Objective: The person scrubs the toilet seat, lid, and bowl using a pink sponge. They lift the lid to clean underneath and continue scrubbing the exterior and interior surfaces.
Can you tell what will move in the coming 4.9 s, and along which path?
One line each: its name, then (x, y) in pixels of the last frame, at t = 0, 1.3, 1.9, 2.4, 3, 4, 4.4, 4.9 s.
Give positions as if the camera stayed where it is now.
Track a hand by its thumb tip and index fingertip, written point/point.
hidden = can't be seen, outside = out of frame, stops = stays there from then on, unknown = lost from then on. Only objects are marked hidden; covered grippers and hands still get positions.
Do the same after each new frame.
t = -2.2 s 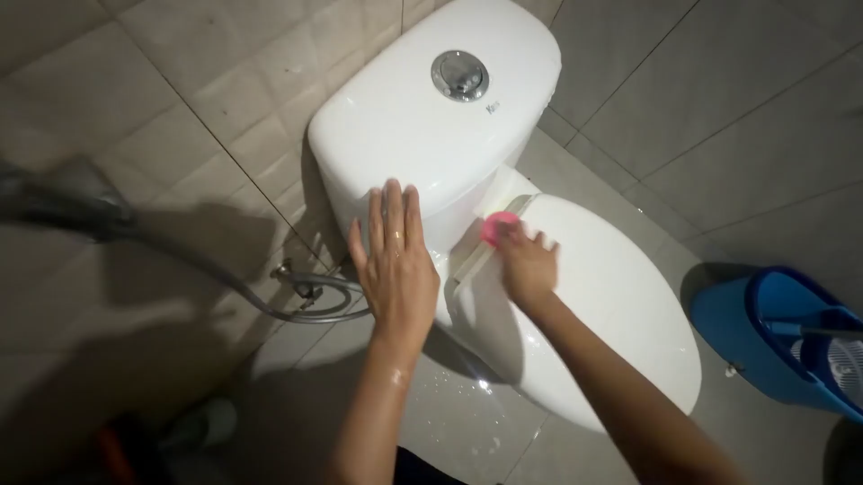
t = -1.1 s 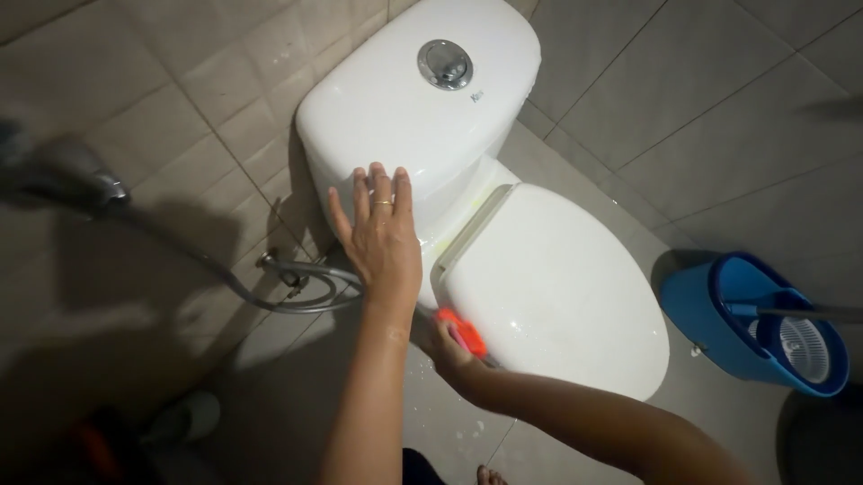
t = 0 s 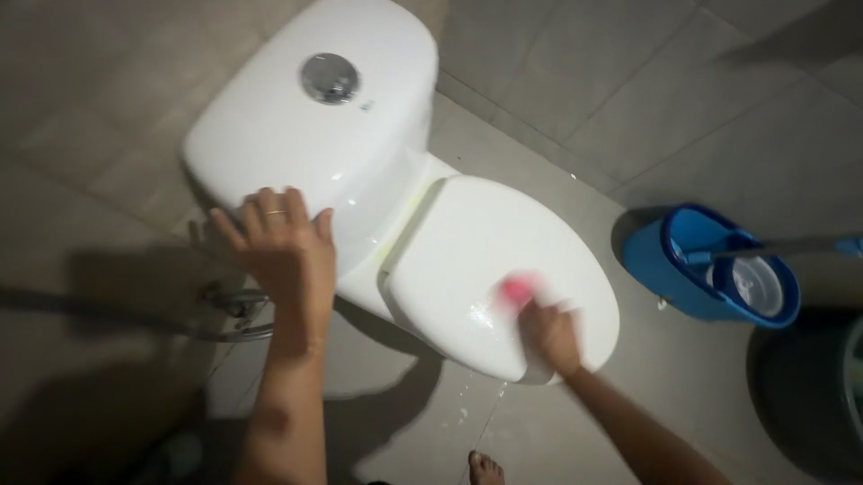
pink scrub brush with orange bristles: (526, 299) (476, 187) (595, 260) (662, 297) (579, 292) (380, 326) (460, 390) (349, 327)
left hand: (328, 217)/(292, 196) (330, 211)/(281, 215) (316, 221)/(273, 218) (305, 222)/(256, 210) (341, 260)/(301, 259) outside outside outside
right hand: (515, 336)/(509, 315) (477, 212)/(476, 187) (585, 273)/(600, 258) (645, 308)/(656, 294) (576, 326)/(584, 292) (370, 350)/(354, 333) (460, 394)/(459, 390) (352, 349)/(332, 341)

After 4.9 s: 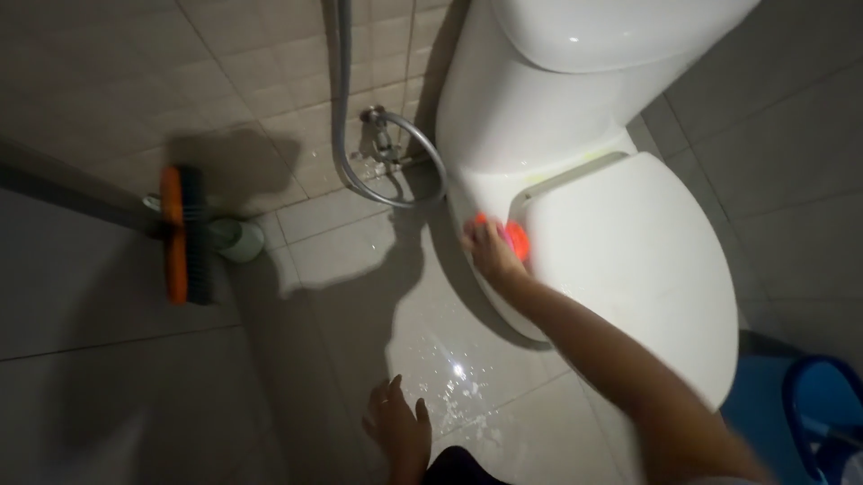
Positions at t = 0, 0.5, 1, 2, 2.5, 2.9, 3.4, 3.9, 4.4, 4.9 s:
pink scrub brush with orange bristles: (507, 237) (505, 193) (564, 332) (779, 319) (756, 348) (846, 243) outside outside outside (801, 40)
white toilet lid: (634, 276) (634, 276) (634, 276) (634, 276) (623, 311) (655, 317) (696, 124) (671, 117) (656, 128) (632, 109)
left hand: (420, 403)/(395, 379) (422, 388)/(400, 365) (454, 382)/(432, 351) (719, 469)/(741, 449) (737, 470)/(754, 452) (785, 464)/(791, 454) outside outside outside outside
right hand: (496, 257)/(483, 239) (499, 218)/(489, 201) (570, 355)/(554, 331) (765, 343)/(788, 310) (758, 354)/(771, 324) (850, 255)/(837, 213) outside outside outside (800, 44)/(851, 65)

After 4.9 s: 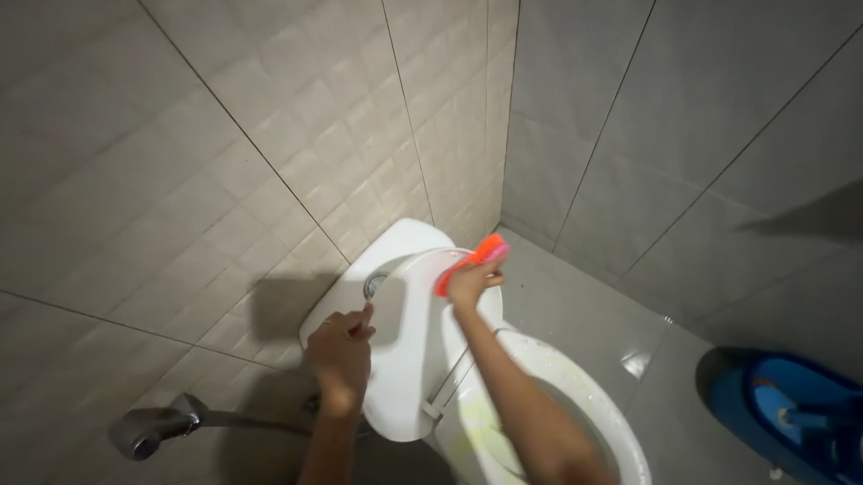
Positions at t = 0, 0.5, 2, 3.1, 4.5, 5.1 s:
pink scrub brush with orange bristles: (472, 261) (495, 276) (374, 325) (406, 312) (469, 278) (482, 342)
left hand: (369, 323)/(370, 316) (362, 331)/(364, 306) (336, 356)/(341, 341) (333, 361)/(336, 342) (341, 358)/(345, 342) (338, 351)/(339, 332)
right hand: (472, 265)/(508, 256) (492, 270)/(521, 245) (366, 353)/(389, 310) (400, 320)/(427, 286) (472, 280)/(473, 282) (477, 347)/(478, 319)

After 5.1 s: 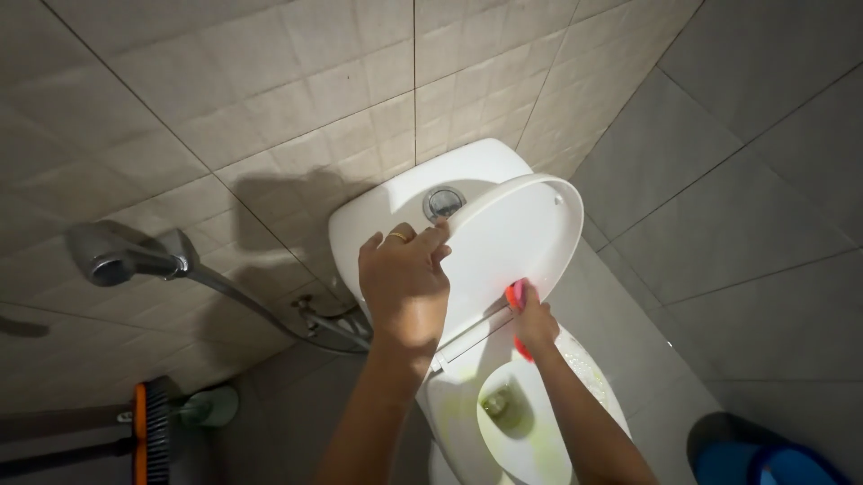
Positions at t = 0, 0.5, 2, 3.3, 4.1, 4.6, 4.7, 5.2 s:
pink scrub brush with orange bristles: (520, 310) (499, 322) (441, 290) (537, 318) (486, 313) (507, 292) (538, 252) (565, 269)
white toilet lid: (495, 263) (498, 273) (494, 281) (495, 270) (501, 273) (507, 277) (500, 279) (506, 275)
left hand: (435, 247)/(446, 224) (435, 256)/(448, 237) (426, 263)/(437, 245) (439, 255)/(446, 254) (435, 262)/(440, 262) (433, 265)/(440, 249) (431, 271)/(438, 256) (445, 269)/(442, 256)
right hand: (514, 312)/(525, 284) (500, 307)/(497, 308) (413, 330)/(427, 288) (531, 335)/(538, 309) (497, 293)/(512, 285) (522, 278)/(535, 273) (537, 245)/(575, 229) (559, 287)/(542, 256)

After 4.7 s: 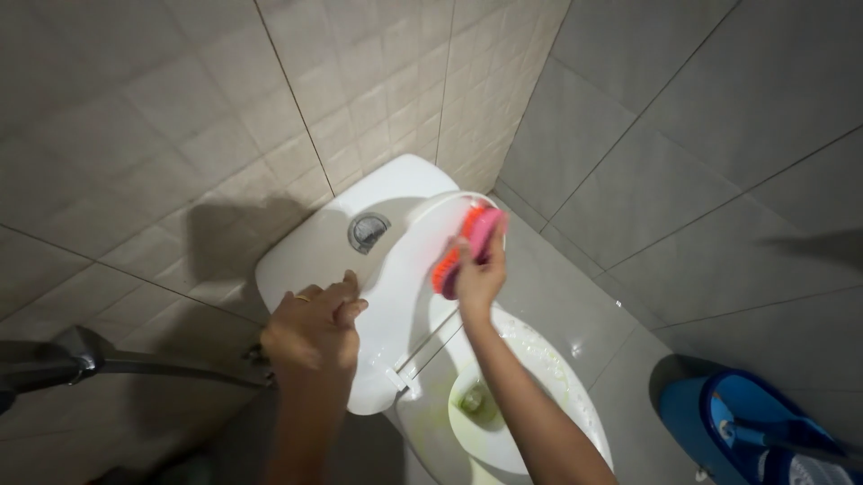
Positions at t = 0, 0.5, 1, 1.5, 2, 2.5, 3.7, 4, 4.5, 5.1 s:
pink scrub brush with orange bristles: (467, 248) (497, 257) (415, 357) (404, 375) (438, 248) (411, 346) (504, 321) (582, 356) (521, 294) (559, 340)
white toilet lid: (415, 290) (421, 284) (423, 271) (415, 285) (408, 306) (417, 290) (454, 277) (457, 270) (436, 264) (423, 276)
left hand: (345, 298)/(349, 281) (360, 292)/(353, 280) (359, 289)/(356, 275) (347, 291)/(351, 287) (346, 297)/(350, 289) (338, 298)/(344, 282) (421, 253)/(410, 218) (444, 207)/(438, 196) (423, 203)/(422, 196) (411, 212)/(406, 205)
right hand: (463, 241)/(496, 217) (497, 275)/(472, 250) (420, 377)/(411, 345) (404, 390)/(400, 360) (435, 235)/(478, 211) (406, 370)/(412, 334) (496, 334)/(488, 301) (572, 370)/(564, 336) (514, 308)/(506, 278) (554, 356)/(544, 327)

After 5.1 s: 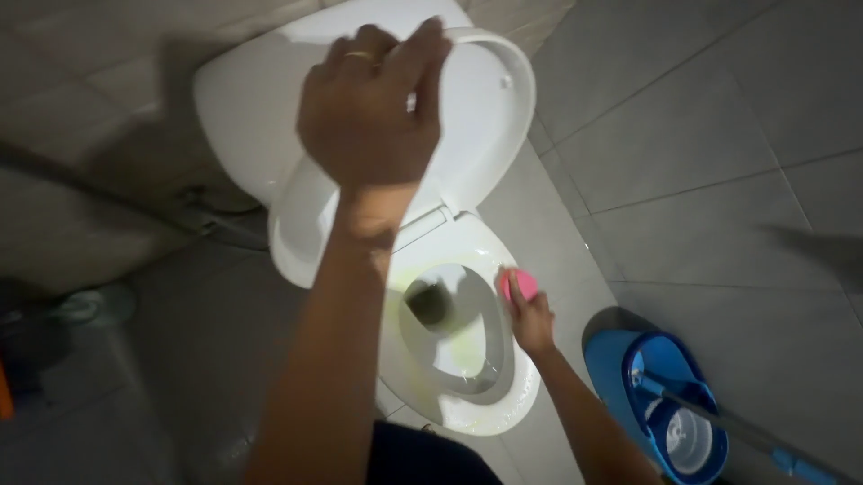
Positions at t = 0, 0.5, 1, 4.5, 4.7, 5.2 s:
pink scrub brush with orange bristles: (520, 290) (508, 279) (511, 244) (470, 351) (410, 376) (391, 287)
white toilet lid: (425, 151) (410, 152) (448, 154) (443, 169) stops
left hand: (440, 40)/(438, 24) (444, 31)/(436, 16) (455, 48)/(421, 61) unknown
right hand: (509, 304)/(510, 273) (500, 295)/(497, 263) (503, 263)/(500, 230) (456, 370)/(471, 337) (407, 398)/(407, 368) (392, 319)/(390, 291)

